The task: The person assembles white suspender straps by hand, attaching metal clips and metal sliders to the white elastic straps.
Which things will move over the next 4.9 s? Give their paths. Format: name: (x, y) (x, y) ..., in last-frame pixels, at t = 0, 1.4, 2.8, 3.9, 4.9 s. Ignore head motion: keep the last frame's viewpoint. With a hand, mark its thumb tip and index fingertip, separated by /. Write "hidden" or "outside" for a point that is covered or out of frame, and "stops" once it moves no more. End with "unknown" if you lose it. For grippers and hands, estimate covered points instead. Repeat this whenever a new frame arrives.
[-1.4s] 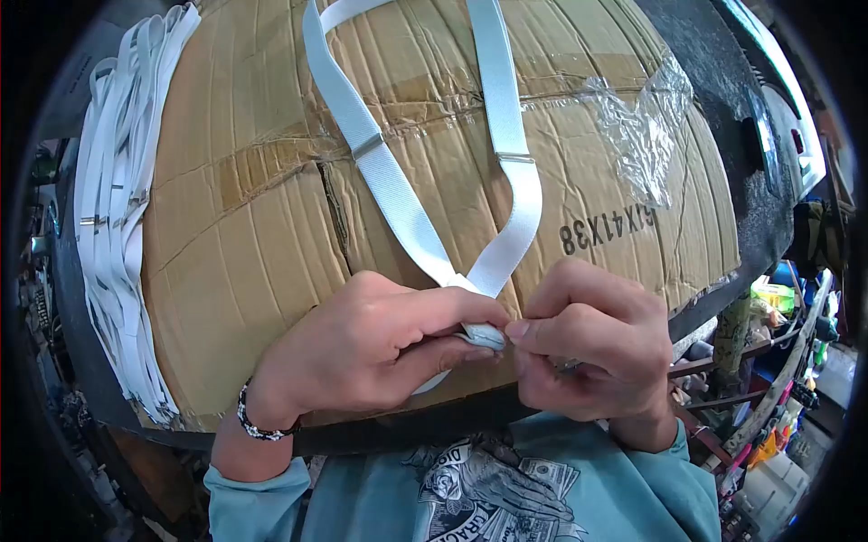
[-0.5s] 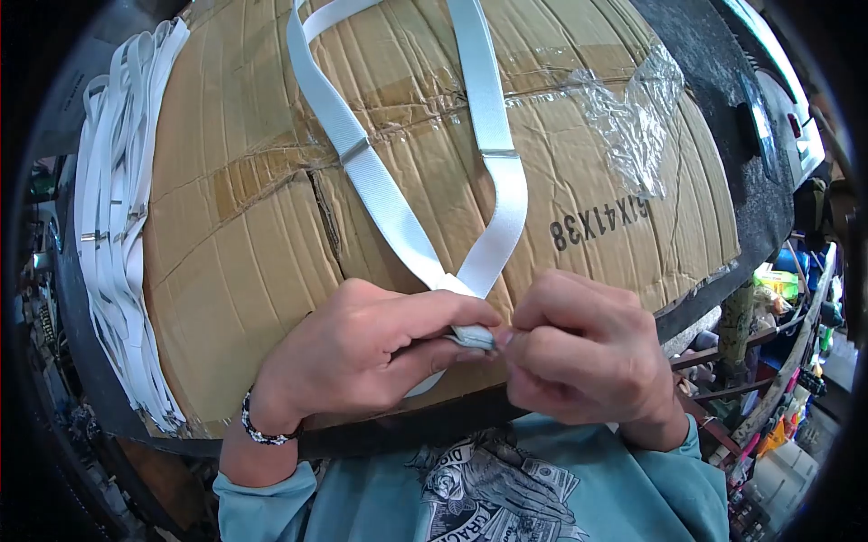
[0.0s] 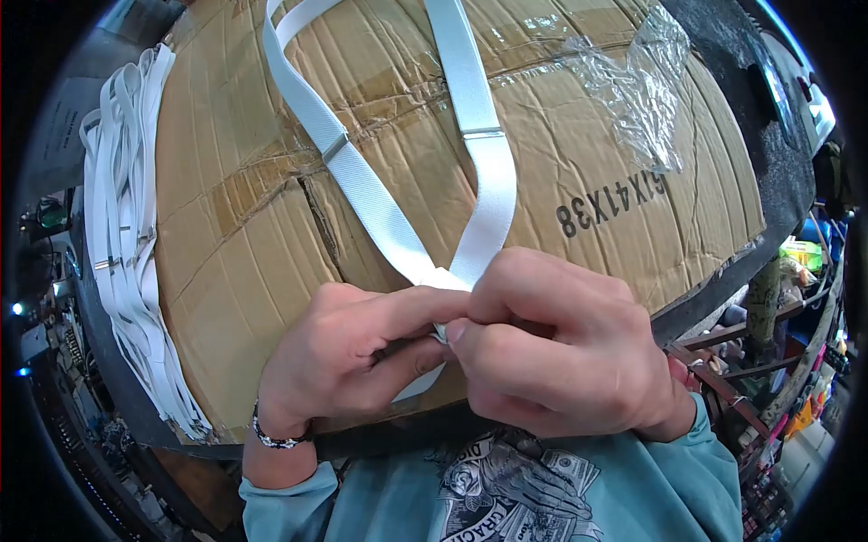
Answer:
white Y-shaped suspenders: (404, 247) (421, 253) (415, 254) stops
small grey-green stone: hidden (555, 305) hidden hidden (585, 218)
left hand: (449, 349)/(479, 304) (431, 369)/(470, 321) (454, 370)/(488, 320) (456, 369)/(481, 323) (436, 368)/(486, 321)
right hand: (478, 343)/(489, 349) (557, 326)/(566, 299) (502, 334)/(477, 323) (492, 350)/(465, 344) (597, 231)/(589, 196)

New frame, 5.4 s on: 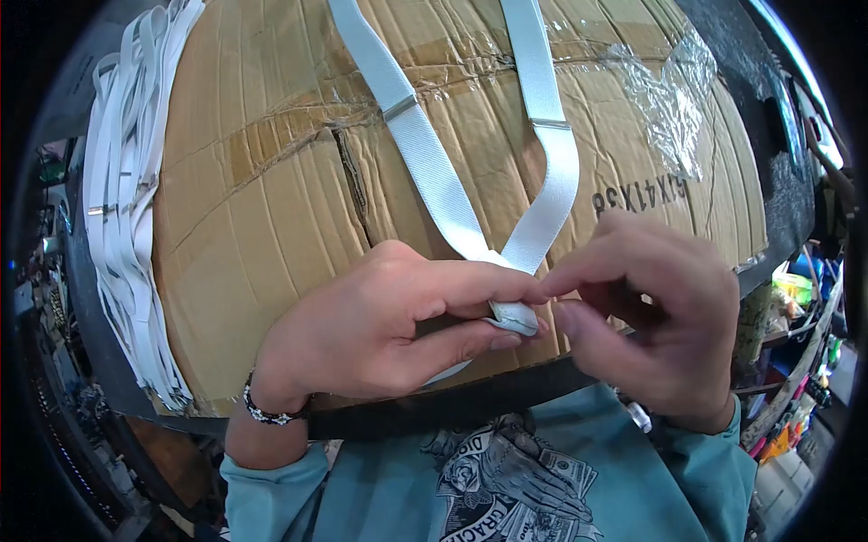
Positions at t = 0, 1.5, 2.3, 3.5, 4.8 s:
small grey-green stone: hidden hidden hidden (672, 226) (534, 308)
left hand: (492, 339)/(538, 291) (504, 327)/(541, 287) (512, 338)/(547, 279) (497, 332)/(534, 288) (509, 338)/(537, 288)
right hand: (565, 325)/(563, 293) (702, 232)/(699, 236) (563, 327)/(551, 307) (652, 225)/(640, 209) (544, 320)/(542, 289)

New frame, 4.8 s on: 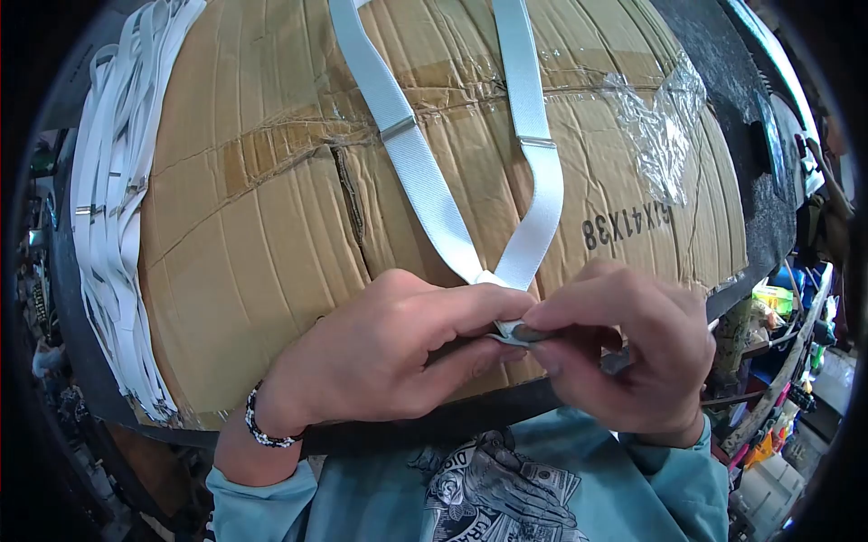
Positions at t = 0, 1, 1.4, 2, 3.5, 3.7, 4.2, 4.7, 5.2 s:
white Y-shaped suspenders: (454, 244) (456, 245) (449, 247) (455, 243) (470, 212) (508, 245) (494, 222) (497, 205) (493, 210)
small grey-green stone: (530, 332) (532, 346) (557, 327) (611, 274) (629, 364) (568, 408) (576, 275) (581, 275) (551, 314)
left hand: (503, 359)/(531, 311) (490, 355)/(530, 319) (493, 349)/(521, 306) (458, 369)/(491, 317) (384, 374)/(435, 316) (413, 379)/(464, 326) (446, 334)/(479, 304) (449, 319)/(487, 284) (461, 327)/(503, 287)
right hand: (538, 342)/(539, 314) (549, 358)/(553, 348) (557, 336)/(572, 318) (617, 281)/(618, 253) (612, 364)/(627, 336) (580, 392)/(571, 365) (586, 288)/(572, 254) (575, 290)/(575, 254) (555, 322)/(557, 291)

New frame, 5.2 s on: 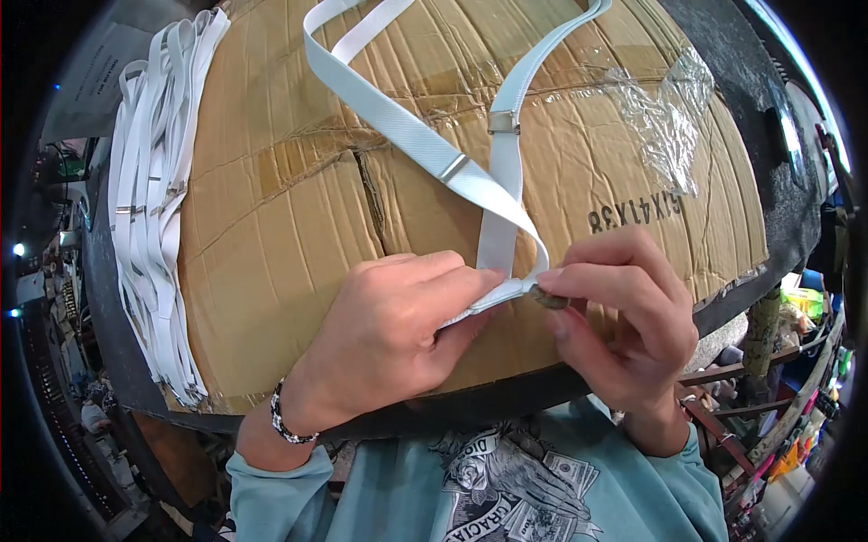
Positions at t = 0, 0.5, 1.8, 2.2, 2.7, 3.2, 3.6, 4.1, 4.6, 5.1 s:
white Y-shaped suspenders: (498, 203) (495, 203) (491, 201) (497, 199) (494, 207) (493, 214) (494, 216) (509, 227) (507, 220) (505, 218)
small grey-green stone: (549, 297) (496, 312) hidden (526, 286) (520, 292) (509, 309) hidden hidden hidden hidden
left hand: (471, 313)/(507, 274) (473, 318)/(496, 288) (482, 319)/(499, 286) (485, 316)/(507, 281) (485, 319)/(504, 291) (471, 324)/(501, 296) (456, 327)/(502, 303) (460, 334)/(524, 302) (480, 336)/(501, 309) (480, 332)/(497, 312)
right hand: (556, 306)/(551, 272) (528, 313)/(508, 295) (529, 308)/(531, 314) (548, 291)/(545, 282) (547, 303)/(557, 301) (539, 316)/(546, 310) (521, 313)/(512, 314) (549, 322)/(549, 317) (516, 322)/(520, 330) (509, 324)/(508, 332)

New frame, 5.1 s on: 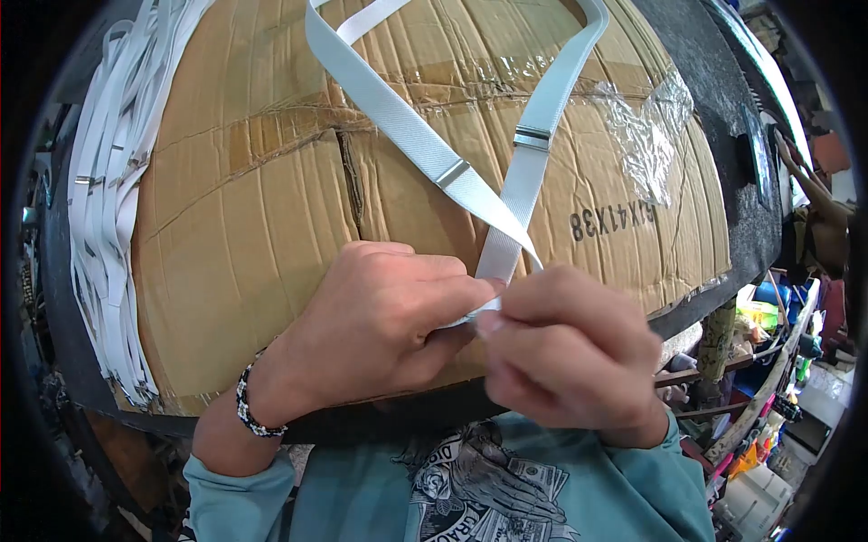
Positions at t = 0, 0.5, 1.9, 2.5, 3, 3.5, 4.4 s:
white Y-shaped suspenders: (494, 213) (488, 207) (511, 223) (495, 175) (493, 194) (500, 198) (472, 203)
small grey-green stone: hidden hidden (618, 275) (535, 271) (518, 278) (521, 270) (486, 287)
left hand: (461, 328)/(481, 307) (466, 328)/(483, 307) (463, 317)/(513, 281) (444, 303)/(487, 208) (457, 309)/(479, 205) (476, 325)/(489, 247) (464, 312)/(488, 264)
right hand: (496, 319)/(502, 327) (492, 327)/(514, 327) (616, 292)/(631, 249) (520, 289)/(520, 251) (511, 298)/(505, 254) (516, 291)/(513, 255) (510, 300)/(506, 268)

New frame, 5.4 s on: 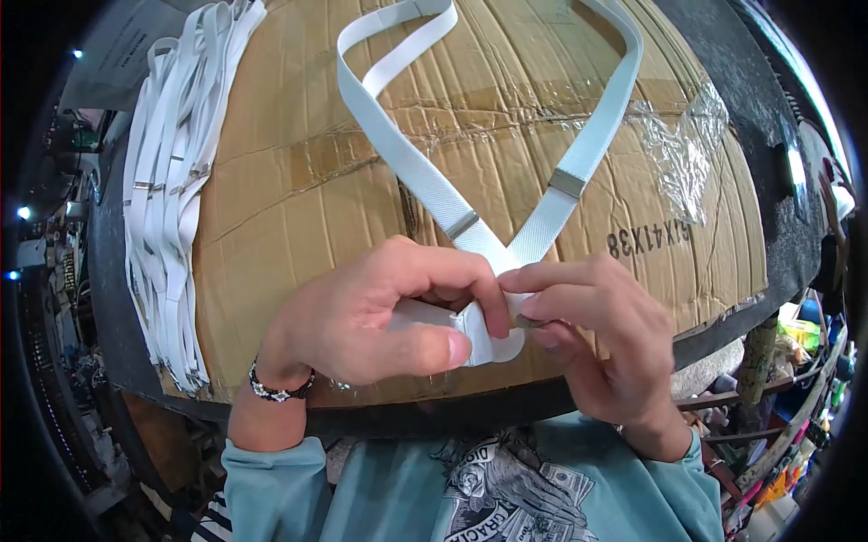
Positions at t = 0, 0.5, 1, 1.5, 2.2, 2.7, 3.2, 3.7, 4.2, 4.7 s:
white Y-shaped suspenders: (492, 252) (475, 272) (465, 267) (439, 271) (450, 254) (440, 255) (428, 245) (433, 245) stops
small grey-green stone: (529, 321) (518, 322) (507, 325) hidden hidden (487, 294) (464, 290) (443, 287) (424, 283) hidden
left hand: (469, 354)/(488, 317) (390, 306)/(428, 256) (383, 339)/(384, 273) (414, 309)/(404, 220) (439, 300)/(425, 250) (426, 304)/(410, 262) (420, 308)/(412, 264) (423, 312)/(411, 263) stops
right hand: (535, 327)/(532, 299) (524, 335)/(518, 303) (514, 337)/(508, 311) (490, 355)/(479, 328) (508, 348)/(502, 329) (506, 295)/(485, 276) (459, 275)/(425, 271) (467, 251)/(436, 240) (460, 275)/(419, 273) (465, 283)/(420, 281)

